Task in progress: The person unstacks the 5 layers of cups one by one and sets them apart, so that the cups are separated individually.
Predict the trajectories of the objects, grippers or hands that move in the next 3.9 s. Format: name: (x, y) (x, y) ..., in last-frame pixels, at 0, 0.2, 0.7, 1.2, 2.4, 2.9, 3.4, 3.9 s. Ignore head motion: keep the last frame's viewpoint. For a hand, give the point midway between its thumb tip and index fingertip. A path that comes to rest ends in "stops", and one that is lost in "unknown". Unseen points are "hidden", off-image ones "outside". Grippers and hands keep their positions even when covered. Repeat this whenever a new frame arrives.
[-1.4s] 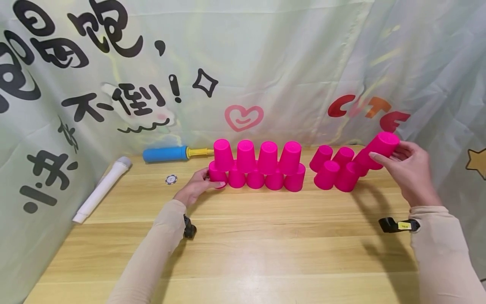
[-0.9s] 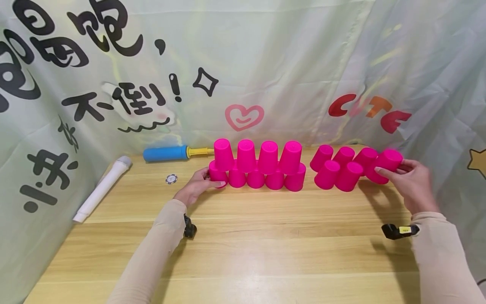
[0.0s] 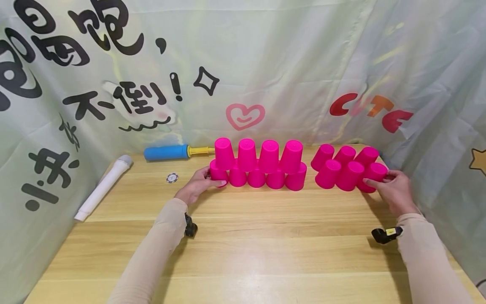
pink plastic cup: (292, 156) (292, 156) (292, 156) (292, 156) (292, 156) (304, 162) (325, 176) (339, 191)
right hand: (380, 176) (379, 174) (385, 153) (356, 144) (298, 151) (311, 156) (333, 170) (348, 185)

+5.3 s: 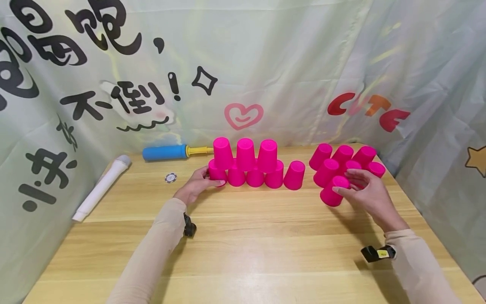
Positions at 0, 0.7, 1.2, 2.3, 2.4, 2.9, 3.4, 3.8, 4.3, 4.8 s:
pink plastic cup: (267, 156) (267, 156) (267, 156) (285, 160) (292, 163) (348, 169) (375, 179) (372, 188) (361, 194) (357, 193)
right hand: (347, 178) (312, 158) (280, 153) (289, 158) (296, 160) (354, 166) (385, 178) (379, 187) (367, 191) (364, 189)

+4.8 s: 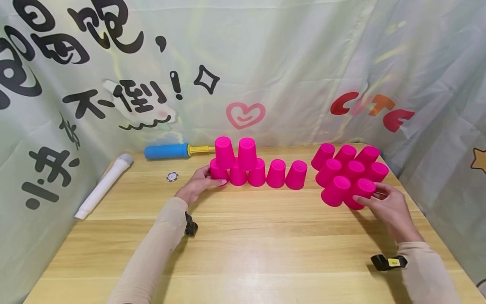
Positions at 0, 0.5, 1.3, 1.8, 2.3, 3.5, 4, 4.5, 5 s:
pink plastic cup: (248, 154) (248, 154) (248, 154) (248, 154) (247, 153) (261, 158) (312, 162) (373, 164) (406, 179)
right hand: (367, 190) (373, 171) (300, 163) (266, 160) (252, 151) (266, 158) (317, 161) (384, 163) (414, 180)

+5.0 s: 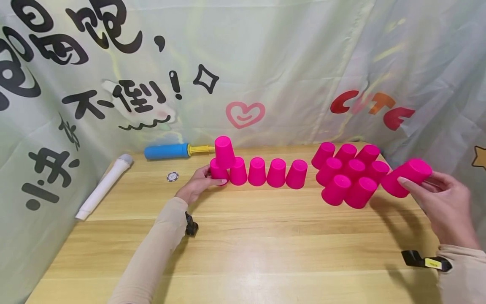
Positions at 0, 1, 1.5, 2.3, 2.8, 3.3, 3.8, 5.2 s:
pink plastic cup: (406, 177) (385, 195) stops
pink plastic cup: (225, 152) (225, 152) (225, 152) (225, 152) (225, 152) (225, 152) (223, 152) (279, 182)
right hand: (415, 178) (392, 194) (397, 188) (344, 155) (273, 159) (233, 154) (227, 149) (286, 180)

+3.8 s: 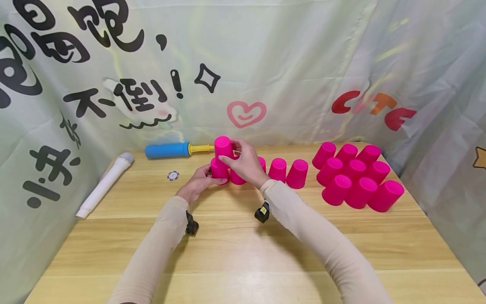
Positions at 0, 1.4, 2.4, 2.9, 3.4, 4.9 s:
pink plastic cup: (224, 151) (281, 182) (331, 207) (343, 212) (347, 211) (348, 212)
right hand: (228, 149) (287, 180) (341, 205) (353, 208) (358, 209) (334, 187)

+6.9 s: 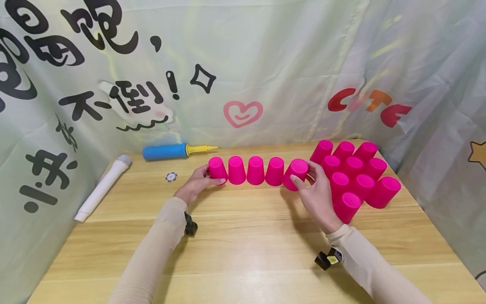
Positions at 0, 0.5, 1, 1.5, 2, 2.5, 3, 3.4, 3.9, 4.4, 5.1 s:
pink plastic cup: (295, 175) (326, 182) (386, 188) (387, 206) (373, 211) stops
right hand: (303, 169) (336, 175) (397, 183) (399, 201) (382, 205) (382, 202) (382, 179) (329, 171) (290, 171) (283, 166) (284, 168)

